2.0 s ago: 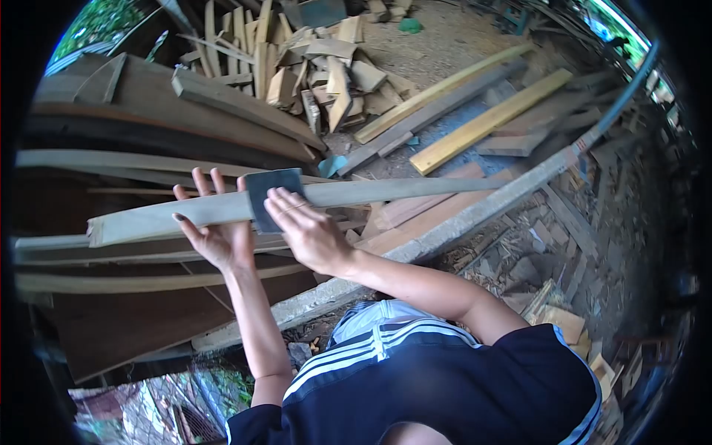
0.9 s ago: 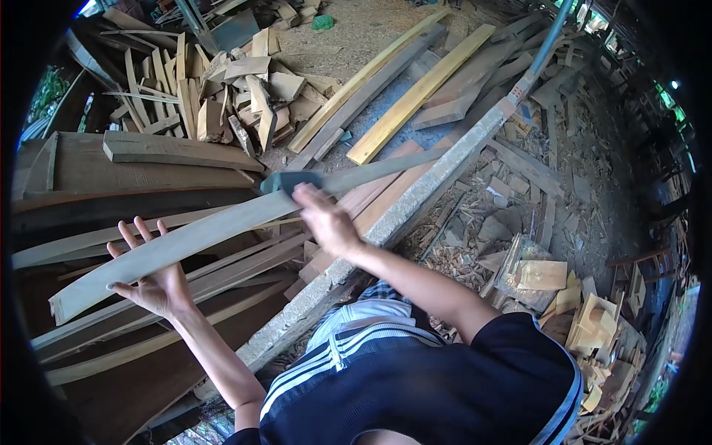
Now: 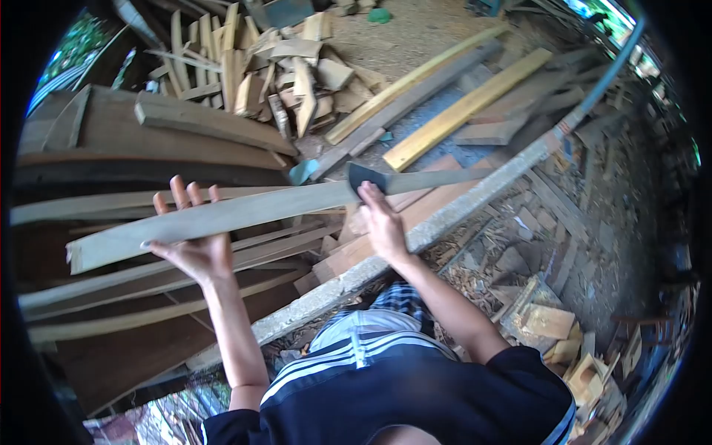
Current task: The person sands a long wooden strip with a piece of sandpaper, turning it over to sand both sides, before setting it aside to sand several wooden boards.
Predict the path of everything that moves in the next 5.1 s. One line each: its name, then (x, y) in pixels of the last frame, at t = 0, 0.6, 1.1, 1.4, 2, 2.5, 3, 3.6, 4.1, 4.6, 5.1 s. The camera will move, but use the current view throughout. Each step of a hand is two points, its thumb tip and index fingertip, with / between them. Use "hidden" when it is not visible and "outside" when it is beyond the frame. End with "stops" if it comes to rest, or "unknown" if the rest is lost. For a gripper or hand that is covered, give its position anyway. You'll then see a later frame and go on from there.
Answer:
dark sandpaper sheet: (367, 181) (269, 208) (236, 220) (399, 174) (435, 154) (453, 129) (477, 186) (460, 175) (436, 200) (366, 202) (330, 216)
long pale wooden strip: (295, 200) (309, 204) (308, 205) (316, 201) (358, 162) (378, 136) (364, 145) (295, 111) (133, 189) (216, 191) (216, 191)
long pale wooden strip: (239, 247) (239, 247) (239, 247) (239, 247) (239, 247) (239, 247) (239, 247) (239, 247) (239, 247) (239, 247) (99, 247)
left hand: (142, 244)/(159, 193) (171, 247)/(192, 197) (176, 251)/(198, 200) (187, 223)/(208, 186) (254, 145)/(233, 128) (362, 89)/(331, 79) (395, 99)/(402, 103) (193, 67)/(203, 70) (73, 153)/(87, 158) (128, 229)/(118, 221) (119, 260)/(109, 232)
right hand: (368, 206)/(368, 183) (285, 238)/(270, 212) (250, 247)/(235, 225) (395, 188)/(396, 175) (430, 167)/(431, 162) (454, 143)/(455, 130) (485, 184)/(476, 185) (467, 176)/(456, 175) (441, 195)/(431, 196) (372, 191)/(362, 199) (335, 204)/(327, 211)

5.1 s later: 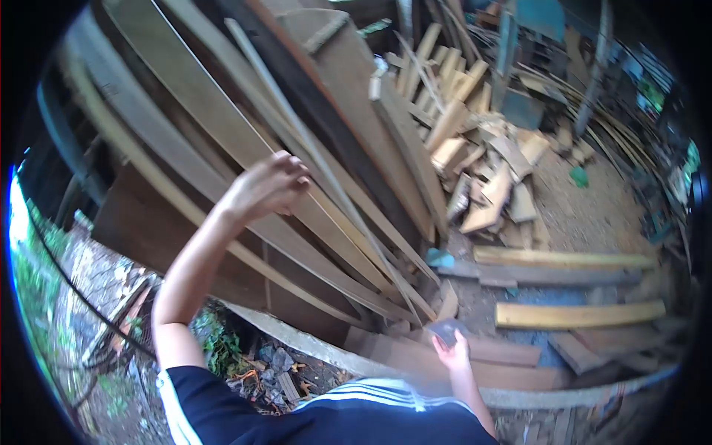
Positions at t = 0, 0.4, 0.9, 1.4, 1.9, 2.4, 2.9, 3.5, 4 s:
dark sandpaper sheet: (446, 333) (443, 347) (427, 323) (489, 334) (527, 338) (511, 337) (512, 355) (439, 290) (402, 265)
long pale wooden strip: (267, 167) (394, 222) (519, 275) (480, 314) (445, 314) (447, 315) (475, 300) (455, 302) (455, 306)
left hand: (285, 211)/(302, 182) (289, 108)/(370, 49) (439, 75)/(541, 9) (495, 338)/(499, 300) (522, 364)/(537, 348) (429, 265)/(438, 248) (386, 218)/(415, 200) (356, 234)/(392, 220) (354, 242)/(392, 228)
right hand: (458, 329)/(447, 327) (460, 344)/(447, 341) (434, 339)/(436, 310) (495, 345)/(515, 325) (532, 349)/(526, 341) (516, 350)/(513, 344) (511, 369)/(516, 357) (430, 311)/(430, 294) (405, 290)/(403, 274)

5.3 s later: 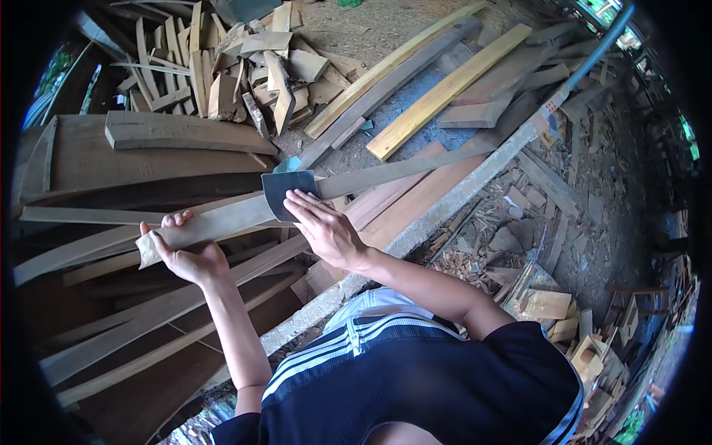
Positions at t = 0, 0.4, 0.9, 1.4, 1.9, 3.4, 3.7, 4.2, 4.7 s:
dark sandpaper sheet: (289, 195) (294, 177) (395, 158) (402, 152) (333, 165) (389, 166) (313, 173) (327, 167) (373, 162)
long pale wooden strip: (323, 188) (331, 188) (337, 181) (339, 156) (270, 202) (287, 196) (272, 190) (281, 191) (299, 180)
left hand: (152, 236)/(146, 223) (167, 234)/(159, 221) (210, 199)/(185, 192) (139, 165)/(160, 174) (49, 280)/(63, 261) (133, 217)/(144, 183) (99, 198)/(110, 166) (101, 209)/(110, 175) (184, 171)/(200, 142)
right hand: (306, 213)/(298, 194) (298, 200)/(294, 192) (390, 172)/(389, 176) (403, 176)/(400, 160) (335, 189)/(334, 177) (383, 179)/(381, 184) (328, 194)/(328, 171) (339, 192)/(335, 173) (375, 182)/(372, 169)

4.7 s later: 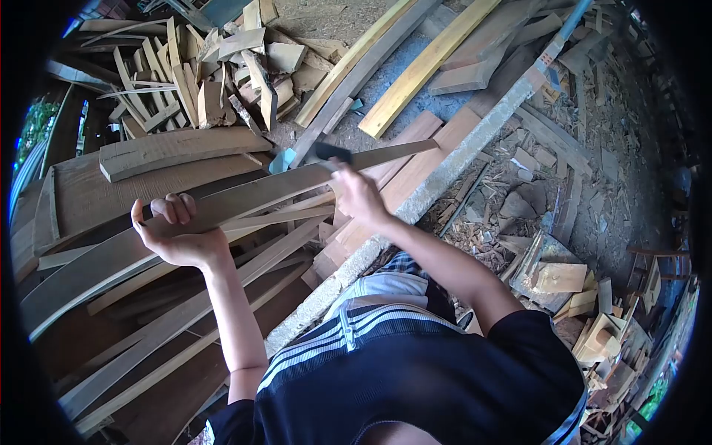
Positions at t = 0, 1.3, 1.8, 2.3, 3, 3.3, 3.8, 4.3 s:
dark sandpaper sheet: (333, 155) (389, 144) (382, 148) (403, 147) (416, 154) (389, 133) (378, 131) (284, 124)
long pale wooden strip: (234, 204) (302, 141) (306, 154) (321, 136) (308, 153) (290, 161) (282, 143) (237, 175)
left hand: (133, 226)/(140, 197) (167, 137)/(187, 111) (165, 137)/(183, 123) (200, 65)/(208, 73) (153, 78)/(199, 51) (131, 127)/(162, 117) (174, 145)/(190, 132) (40, 240)/(61, 237)
right hand: (337, 176)/(334, 163) (374, 156)/(374, 160) (381, 155)/(381, 155) (398, 153)/(399, 156) (409, 156)/(408, 160) (392, 142)/(391, 138) (384, 145)/(382, 148) (306, 162)/(292, 128)

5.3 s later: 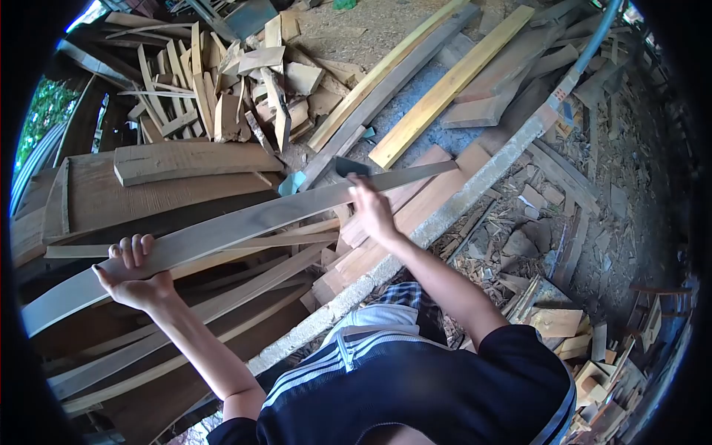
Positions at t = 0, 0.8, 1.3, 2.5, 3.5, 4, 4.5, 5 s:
dark sandpaper sheet: (352, 168) (391, 148) (411, 166) (438, 183) (367, 186) (341, 225) (276, 268) (221, 329)
long pale wooden strip: (245, 225) (304, 155) (322, 148) (345, 155) (238, 255) (227, 297) (202, 327) (188, 358)
left hand: (96, 263)/(117, 259) (243, 140)/(257, 127) (219, 113)/(237, 107) (255, 72)/(258, 85) (207, 261)/(230, 234) (153, 337)/(160, 306) (149, 373)/(139, 343) (153, 380)/(139, 362)
right hand: (352, 192)/(351, 183) (392, 162)/(391, 161) (404, 172)/(405, 176) (434, 183)/(434, 187) (368, 200)/(365, 190) (334, 242)/(334, 229) (279, 285)/(276, 273) (249, 339)/(224, 340)

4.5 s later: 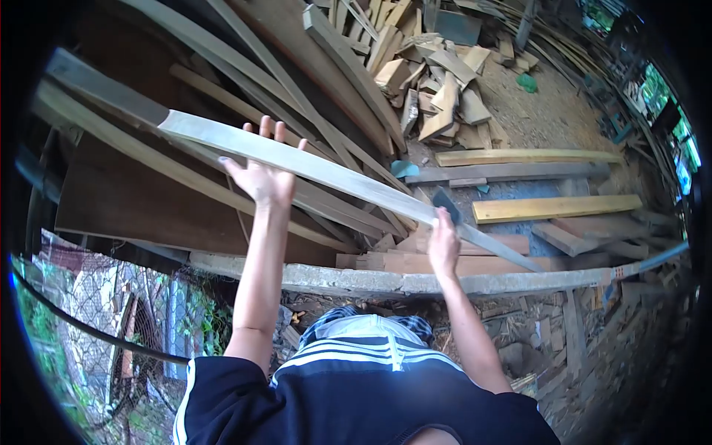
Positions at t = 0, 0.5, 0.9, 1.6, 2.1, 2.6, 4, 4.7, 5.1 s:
dark sandpaper sheet: (446, 207) (370, 204) (185, 160) (318, 183) (441, 222) (476, 225) (257, 148) (450, 223) (478, 225)
long pale wooden strip: (350, 184) (304, 193) (158, 157) (354, 196) (368, 196) (378, 193) (362, 194) (411, 207) (432, 212)
left hand: (218, 159)/(250, 123) (201, 172)/(216, 139) (195, 181)/(209, 145) (212, 163)/(240, 131) (218, 153)/(254, 122) (234, 142)/(270, 140) (237, 169)/(260, 146) (269, 140)/(284, 136) (288, 129)/(299, 136)
right hand: (436, 221)/(438, 210) (383, 237)/(364, 215) (201, 183)/(182, 167) (325, 208)/(313, 189) (425, 244)/(434, 224) (467, 234)/(466, 230) (265, 183)/(248, 156) (439, 241)/(442, 224) (467, 239)/(471, 225)

